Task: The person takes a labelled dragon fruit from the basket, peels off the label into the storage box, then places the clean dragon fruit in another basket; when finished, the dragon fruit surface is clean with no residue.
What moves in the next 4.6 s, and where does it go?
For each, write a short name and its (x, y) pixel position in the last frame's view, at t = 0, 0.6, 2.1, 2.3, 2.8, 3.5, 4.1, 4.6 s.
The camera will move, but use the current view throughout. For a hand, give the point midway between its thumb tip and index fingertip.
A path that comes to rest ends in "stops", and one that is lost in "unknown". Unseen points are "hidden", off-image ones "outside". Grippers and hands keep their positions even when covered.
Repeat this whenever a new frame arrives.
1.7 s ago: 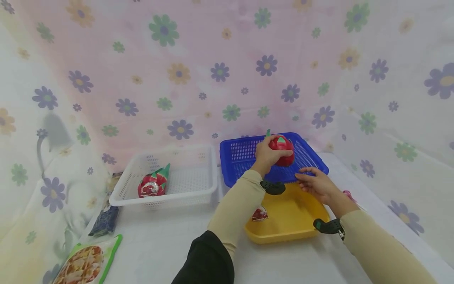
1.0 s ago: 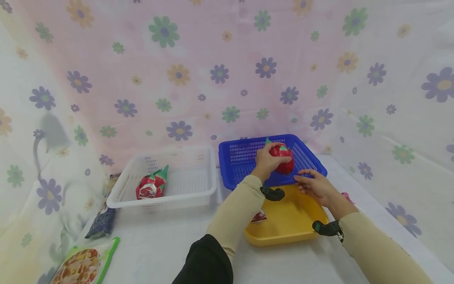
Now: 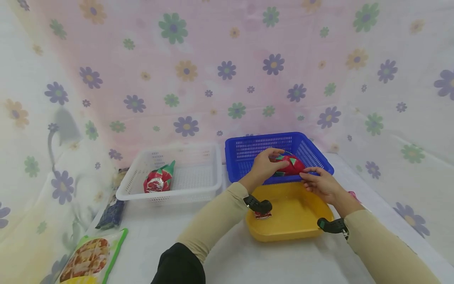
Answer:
left hand: (292, 157) (285, 178) (172, 204) (170, 206) (173, 208) (148, 200) (140, 171) (146, 168)
right hand: (308, 172) (307, 172) (235, 182) (227, 182) (215, 181) (208, 182) stops

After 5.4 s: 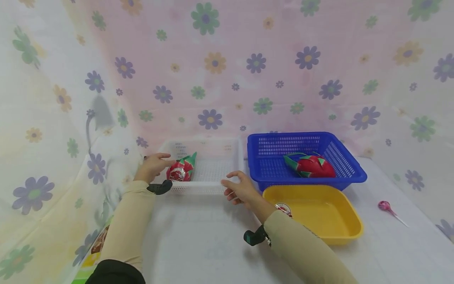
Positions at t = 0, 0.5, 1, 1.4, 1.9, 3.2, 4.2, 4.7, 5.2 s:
red dragon fruit with green tips: (181, 170) (181, 170) (183, 170) (183, 170) (187, 170) (195, 170) (197, 166) (196, 160) (195, 159)
round red and white sticker label: (178, 174) (178, 174) (179, 175) (182, 173) (187, 172) (198, 172) (200, 165) (201, 160) (199, 161)
left hand: (177, 159) (183, 163) (186, 166) (187, 167) (191, 166) (201, 167) (203, 160) (201, 153) (200, 153)

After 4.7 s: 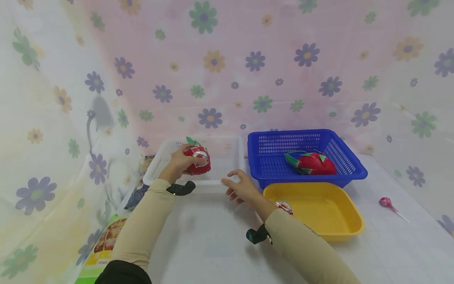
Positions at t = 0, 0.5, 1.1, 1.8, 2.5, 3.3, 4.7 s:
red dragon fruit with green tips: (196, 159) (195, 158) (198, 166) (203, 199) (213, 232) (219, 235) (225, 234)
round red and white sticker label: (201, 159) (199, 160) (200, 171) (204, 206) (215, 240) (222, 240) (232, 238)
left hand: (202, 152) (200, 152) (204, 161) (210, 195) (221, 228) (228, 229) (232, 226)

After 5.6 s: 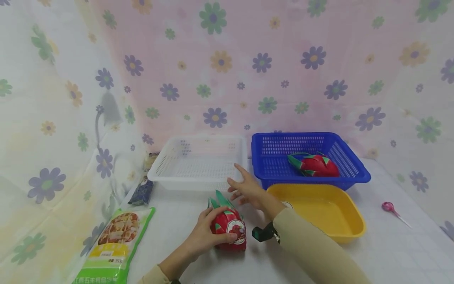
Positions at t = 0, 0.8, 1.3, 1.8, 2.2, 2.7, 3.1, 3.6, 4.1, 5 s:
round red and white sticker label: (236, 231) (234, 231) (234, 233) (234, 234) (234, 235) (234, 237) (235, 238) (235, 239) (237, 240) (240, 239)
right hand: (234, 173) (233, 217) (237, 226) (238, 229) (238, 232) (239, 233) (241, 238) (240, 235) (242, 236) (245, 228)

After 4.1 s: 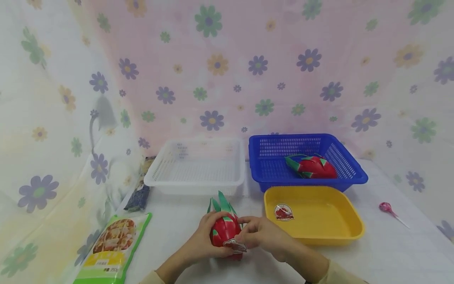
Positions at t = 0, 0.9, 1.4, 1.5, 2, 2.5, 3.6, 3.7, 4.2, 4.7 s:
round red and white sticker label: (236, 245) (239, 244) (265, 220) (271, 215) (301, 208) (306, 207) (305, 211) stops
right hand: (241, 240) (244, 233) (271, 212) (278, 209) (307, 204) (314, 202) (313, 209) (312, 209) (310, 211) (309, 211)

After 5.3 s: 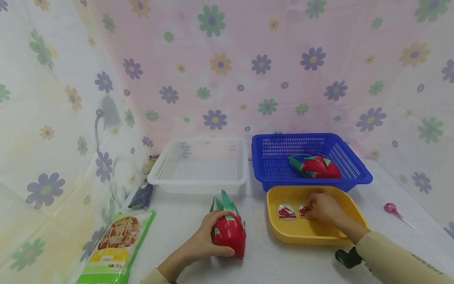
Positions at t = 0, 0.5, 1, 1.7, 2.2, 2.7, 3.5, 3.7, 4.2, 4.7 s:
right hand: (311, 214) (312, 212) (312, 216) (312, 213) (327, 193) (341, 183) (349, 180) (348, 179) (344, 176) (344, 176)

